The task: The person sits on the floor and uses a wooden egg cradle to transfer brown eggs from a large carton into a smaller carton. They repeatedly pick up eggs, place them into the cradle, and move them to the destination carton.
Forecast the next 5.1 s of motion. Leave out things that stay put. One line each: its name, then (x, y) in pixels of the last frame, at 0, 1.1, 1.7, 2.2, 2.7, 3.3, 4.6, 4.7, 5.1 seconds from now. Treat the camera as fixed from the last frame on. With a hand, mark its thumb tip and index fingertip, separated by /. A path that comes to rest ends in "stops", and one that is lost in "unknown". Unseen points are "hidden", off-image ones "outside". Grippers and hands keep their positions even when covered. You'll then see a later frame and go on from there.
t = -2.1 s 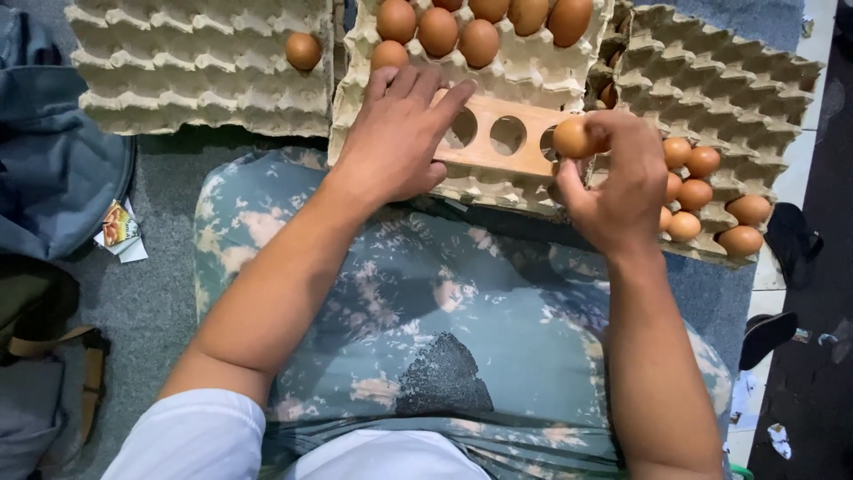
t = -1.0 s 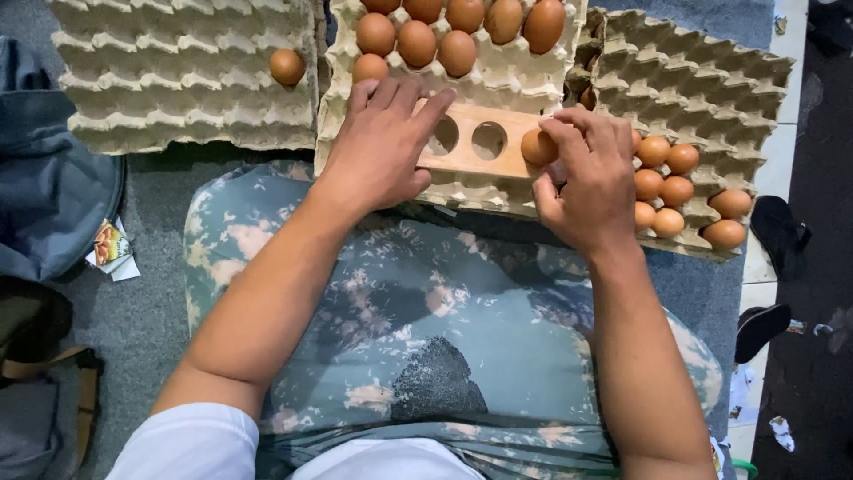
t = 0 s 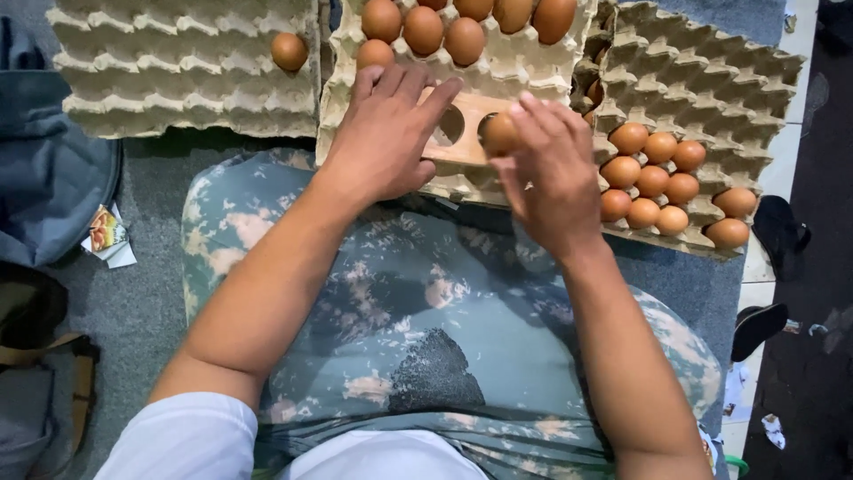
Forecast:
wooden board with three holes: (477, 129) (477, 125) (511, 74) (498, 63) (495, 129) (491, 119) stops
brown egg: (503, 133) (497, 128) (491, 139) (516, 140) (591, 130) (504, 119) stops
left hand: (422, 157)/(452, 78) (428, 152)/(454, 77) (445, 128)/(457, 45) (438, 115)/(443, 28) (438, 150)/(472, 86) (434, 146)/(458, 83) (434, 147)/(462, 82) stops
right hand: (498, 153)/(510, 109) (500, 145)/(510, 101) (525, 172)/(522, 174) (505, 164)/(523, 116) (573, 148)/(593, 97) (541, 144)/(543, 119) (513, 158)/(510, 105) (509, 159)/(510, 107) (512, 157)/(516, 114)

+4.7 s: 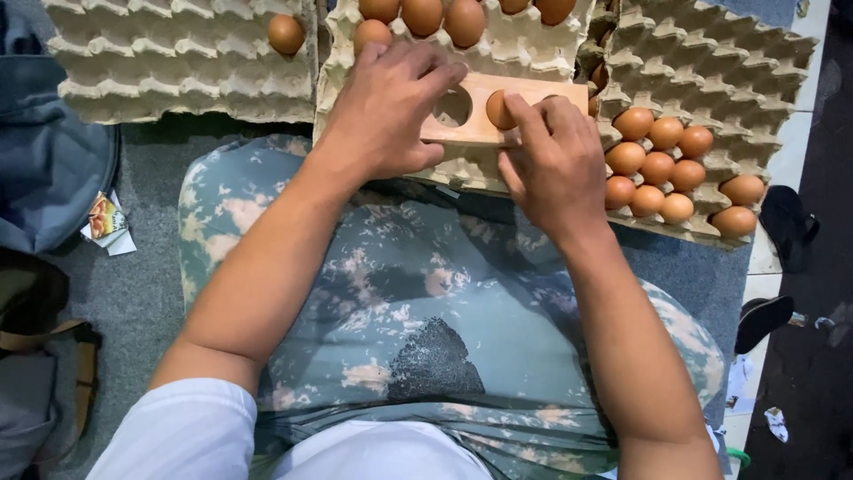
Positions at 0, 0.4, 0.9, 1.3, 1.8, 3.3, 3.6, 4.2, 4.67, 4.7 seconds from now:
wooden board with three holes: (488, 109) (490, 111) (497, 118) (496, 117) (495, 116) (521, 132) (508, 140) (504, 147) (497, 139) (497, 138)
brown egg: (503, 109) (504, 112) (516, 119) (515, 120) (514, 120) (592, 90) (583, 96) (574, 108) (583, 100) (584, 100)
left hand: (432, 137)/(462, 69) (429, 134)/(465, 71) (436, 136)/(480, 71) (434, 135)/(478, 70) (434, 131)/(477, 68) (476, 170)/(496, 163) (453, 172)/(474, 168) (458, 176)/(468, 170) (454, 165)/(461, 163) (454, 164)/(460, 163)
right hand: (510, 149)/(511, 96) (513, 147)/(516, 103) (498, 130)/(525, 109) (503, 134)/(517, 106) (517, 147)/(507, 119) (582, 109)/(590, 65) (570, 124)/(566, 83) (558, 124)/(582, 78) (583, 131)/(602, 77) (586, 131)/(608, 76)

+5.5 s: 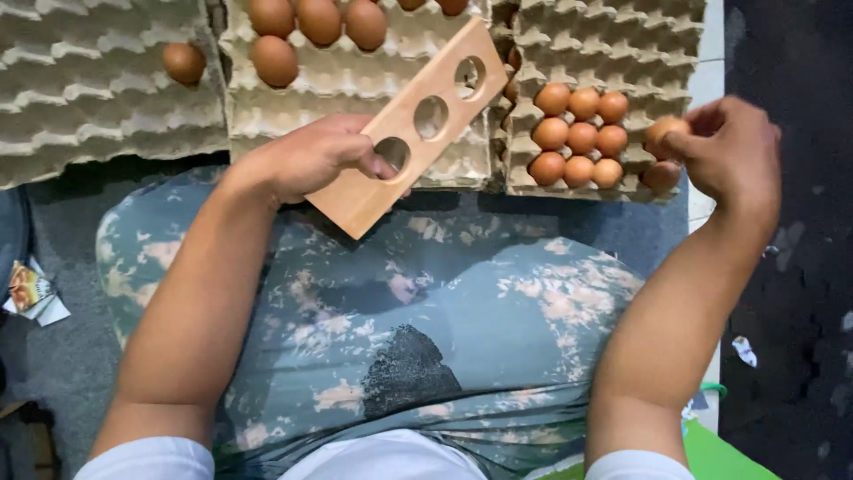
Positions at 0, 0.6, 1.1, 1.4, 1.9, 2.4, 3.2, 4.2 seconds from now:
wooden board with three holes: (413, 131) (417, 111) (186, 46) (192, 45) (353, 96) (373, 116) (372, 130) (375, 133)
brown egg: (669, 135) (631, 138) stops
brown egg: (365, 23) (365, 23) (365, 23) (367, 20) (611, 107) (438, 104) (442, 126) (448, 129)
left hand: (368, 158)/(388, 160) (367, 152)/(389, 144) (157, 56)/outside (188, 57)/outside (301, 144)/(340, 72) (325, 166)/(365, 92) (308, 162)/(360, 119) (313, 163)/(359, 109)
right hand: (673, 145)/(693, 132) (692, 95)/(703, 95) (401, 125)/(392, 77) (355, 66)/(332, 11) (596, 133)/(625, 99) (444, 130)/(425, 84) (442, 147)/(422, 112) (455, 156)/(420, 137)

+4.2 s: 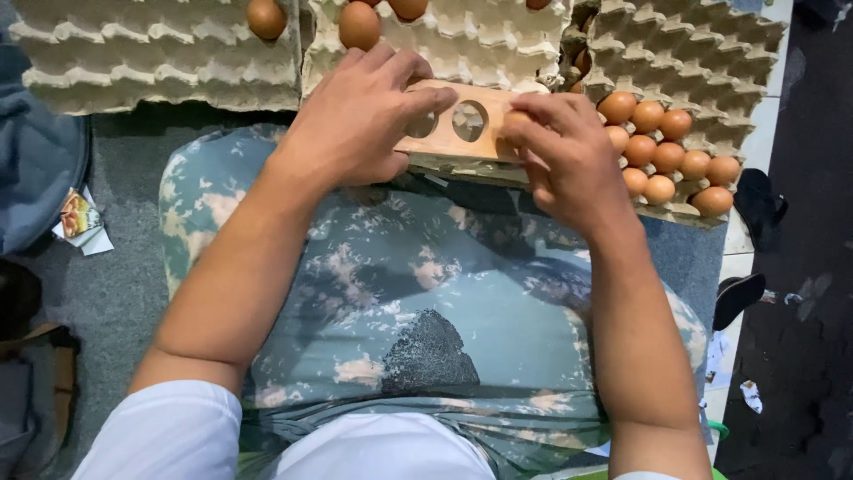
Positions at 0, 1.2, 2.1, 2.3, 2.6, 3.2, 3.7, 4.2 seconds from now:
wooden board with three holes: (456, 120) (459, 128) (466, 133) (469, 132) (471, 131) (472, 131) (471, 129) (477, 124)
brown egg: (518, 128) (479, 126) (489, 131) (497, 128) (498, 133) (501, 127) (496, 127) (539, 137)
left hand: (387, 141)/(447, 94) (394, 138)/(464, 75) (409, 148)/(478, 71) (410, 144)/(481, 72) (406, 149)/(473, 79) (411, 143)/(468, 89) stops
right hand: (531, 154)/(504, 130) (475, 148)/(474, 102) (508, 159)/(480, 120) (479, 146)/(500, 105) (514, 155)/(492, 118) (481, 145)/(504, 104) (476, 151)/(484, 104) (527, 150)/(536, 110)

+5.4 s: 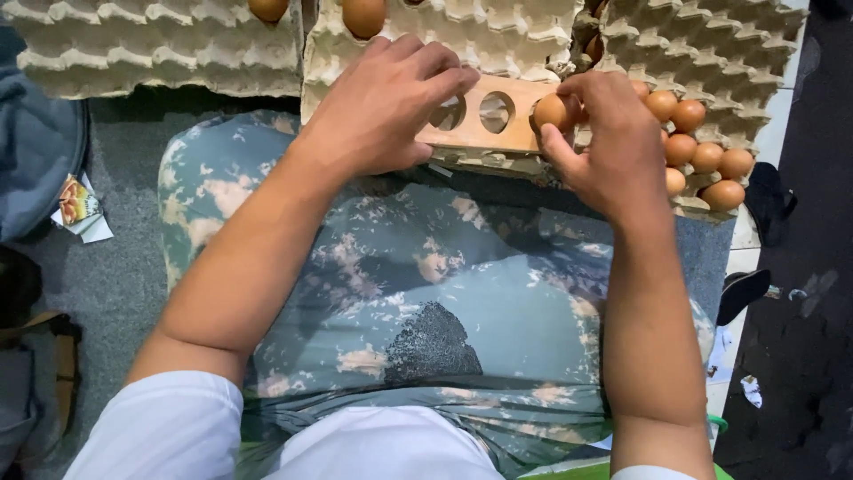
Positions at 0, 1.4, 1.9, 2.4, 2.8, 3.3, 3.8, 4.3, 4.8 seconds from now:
wooden board with three holes: (481, 111) (492, 100) (497, 76) hidden hidden hidden outside (481, 119) (474, 134)
brown egg: (554, 113) (566, 104) (762, 171) (706, 189) (699, 189) (687, 190) stops
brown egg: outside outside outside outside outside outside (418, 6) (633, 142) (534, 145)
left hand: (412, 135)/(466, 71) (428, 125)/(465, 74) (427, 105)/(461, 50) unknown
right hand: (555, 130)/(560, 91) (543, 128)/(561, 72) (744, 180)/(784, 153) (702, 202)/(726, 185) (653, 124)/(662, 113) (405, 121)/(409, 97) (431, 35)/outside (627, 156)/(632, 111) (535, 162)/(520, 135)

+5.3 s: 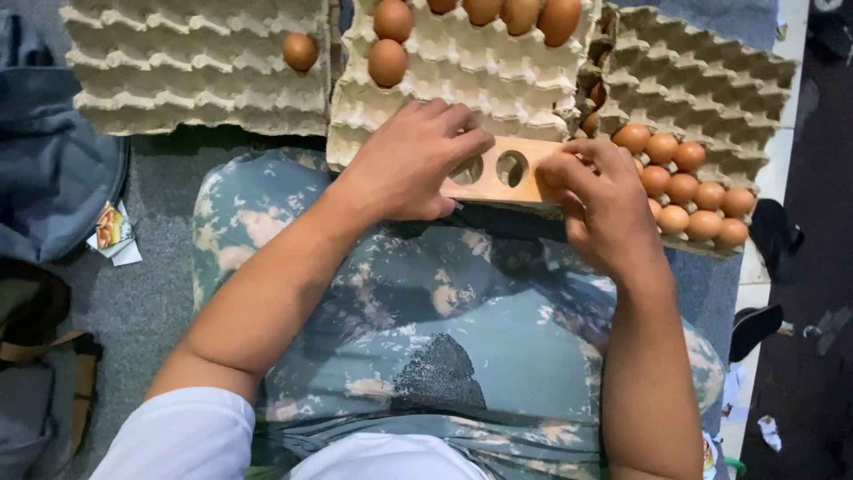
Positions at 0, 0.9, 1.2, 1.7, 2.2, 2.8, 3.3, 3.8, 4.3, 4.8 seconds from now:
wooden board with three holes: (497, 167) (507, 152) (503, 157) (502, 161) (506, 166) stops
brown egg: (554, 175) (592, 157) (570, 157) (564, 166) (519, 171) (518, 171) (516, 170) (516, 172) (540, 171) (521, 167)
left hand: (442, 196)/(482, 141) (448, 174)/(487, 126) (447, 174)/(487, 127) (444, 174)/(487, 134) (448, 178)/(489, 142) (449, 176)/(489, 142) (451, 174)/(489, 142) (449, 175)/(493, 139) (452, 189)/(494, 139) (452, 188)/(493, 144)
right hand: (556, 190)/(542, 166) (581, 176)/(605, 140) (565, 172)/(595, 129) (557, 187)/(576, 146) (526, 204)/(517, 159) (528, 191)/(511, 162) (536, 195)/(517, 156) (535, 196)/(511, 162) (524, 184)/(542, 148) (511, 187)/(530, 154)

